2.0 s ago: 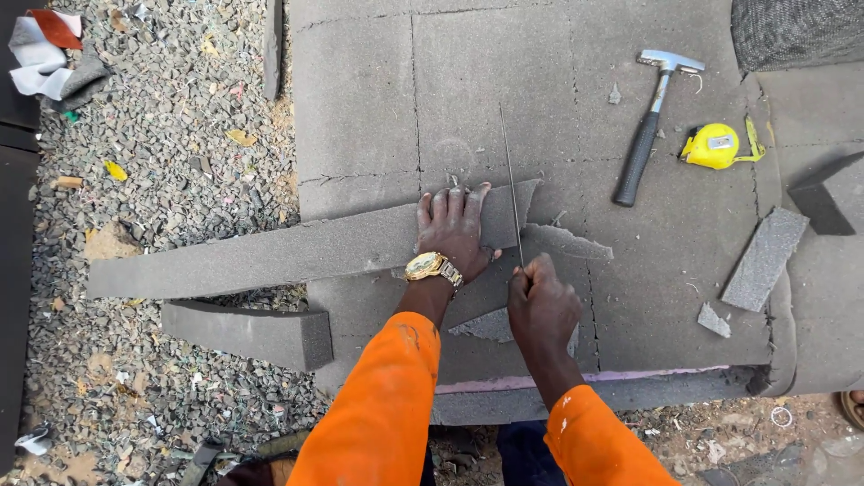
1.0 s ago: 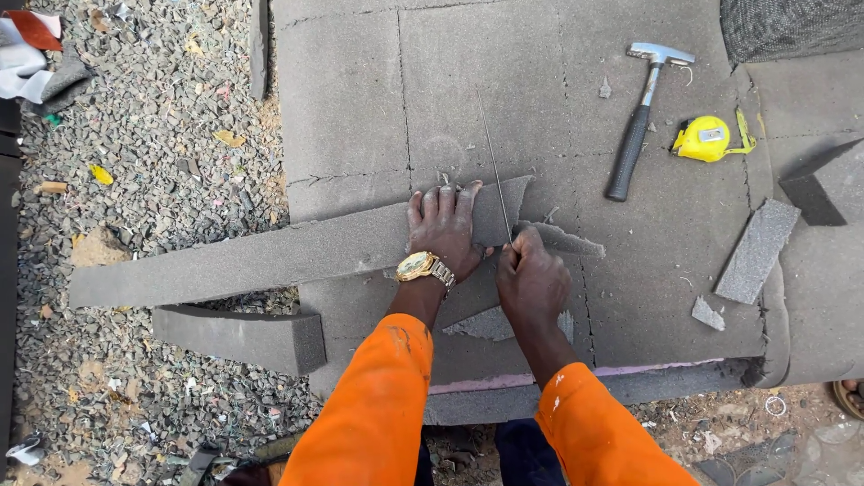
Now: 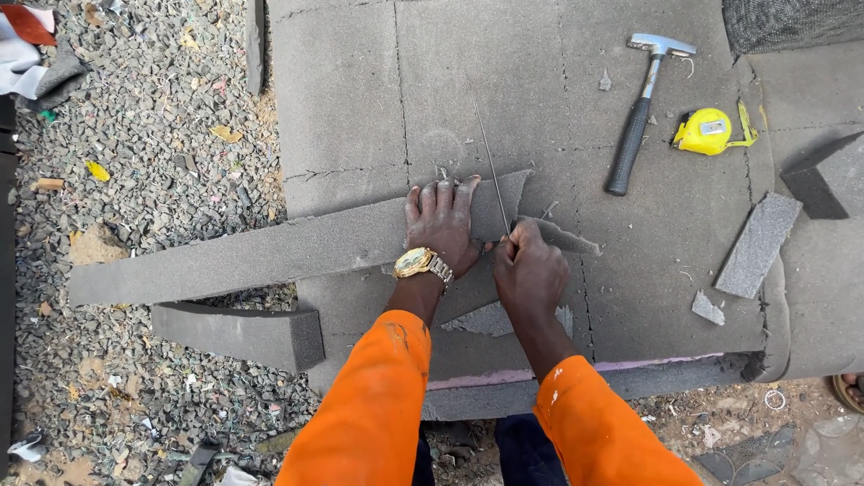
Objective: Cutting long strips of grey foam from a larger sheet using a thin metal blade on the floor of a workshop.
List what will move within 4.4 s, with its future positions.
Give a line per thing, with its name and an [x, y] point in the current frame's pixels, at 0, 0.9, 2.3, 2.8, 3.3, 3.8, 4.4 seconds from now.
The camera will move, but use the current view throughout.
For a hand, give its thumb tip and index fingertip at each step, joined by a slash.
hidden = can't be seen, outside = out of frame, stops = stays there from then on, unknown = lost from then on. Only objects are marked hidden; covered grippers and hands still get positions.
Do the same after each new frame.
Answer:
thin metal hacksaw blade: [494, 175] [509, 243] [514, 274] [514, 280] [514, 261] [652, 225] [514, 259]
wedge-shaped grey foam offcut: hidden hidden hidden hidden [513, 191] [600, 117] [542, 95]
flat pointed grey foam scrap: [483, 320] [483, 320] [483, 320] [528, 354] [540, 303] stops
left hand: [473, 247]/[474, 179] [484, 251]/[473, 180] [492, 250]/[473, 179] [497, 249]/[474, 179] [497, 250]/[476, 177] [473, 227]/[477, 179] [493, 252]/[476, 175]
right hand: [509, 245]/[515, 259] [524, 324]/[529, 339] [529, 358]/[538, 372] [525, 359]/[531, 362] [531, 334]/[534, 351] [608, 288]/[609, 295] [530, 338]/[536, 351]

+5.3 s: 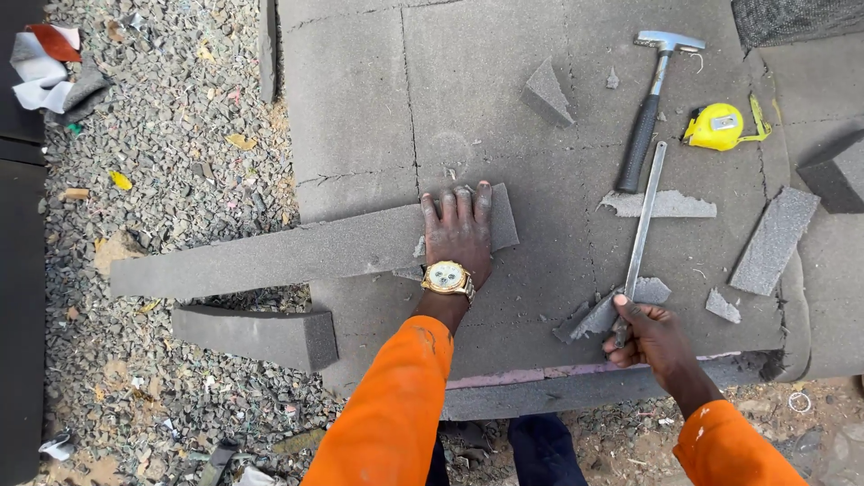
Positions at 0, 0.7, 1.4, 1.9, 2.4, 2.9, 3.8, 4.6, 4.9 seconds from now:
thin metal hacksaw blade: [643, 232] [645, 231] [514, 249] stops
long grey foam strip: [315, 252] [295, 267] [270, 253] [267, 253] [265, 245] [253, 232] [270, 242] [269, 243] [263, 237]
flat pointed grey foam scrap: [614, 308] [604, 293] stops
left hand: [485, 246]/[481, 190] [404, 402]/[423, 348] [431, 389]/[432, 293] [398, 360]/[386, 261] [395, 354]/[385, 256] [399, 353]/[389, 256] stops
right hand: [618, 298]/[617, 330] [608, 300]/[617, 336] [530, 281]/[544, 267] [469, 285]/[474, 278] unknown

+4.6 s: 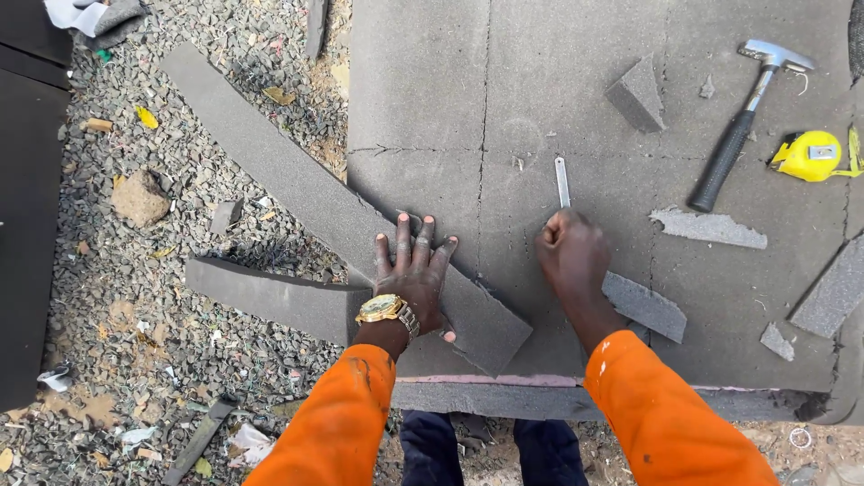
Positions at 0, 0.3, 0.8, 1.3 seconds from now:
flat pointed grey foam scrap: [643, 305] [652, 309] [658, 296] [673, 270]
right hand: [552, 238]/[552, 241] [558, 268]/[557, 272] [574, 270]/[572, 267] [567, 252]/[567, 249]

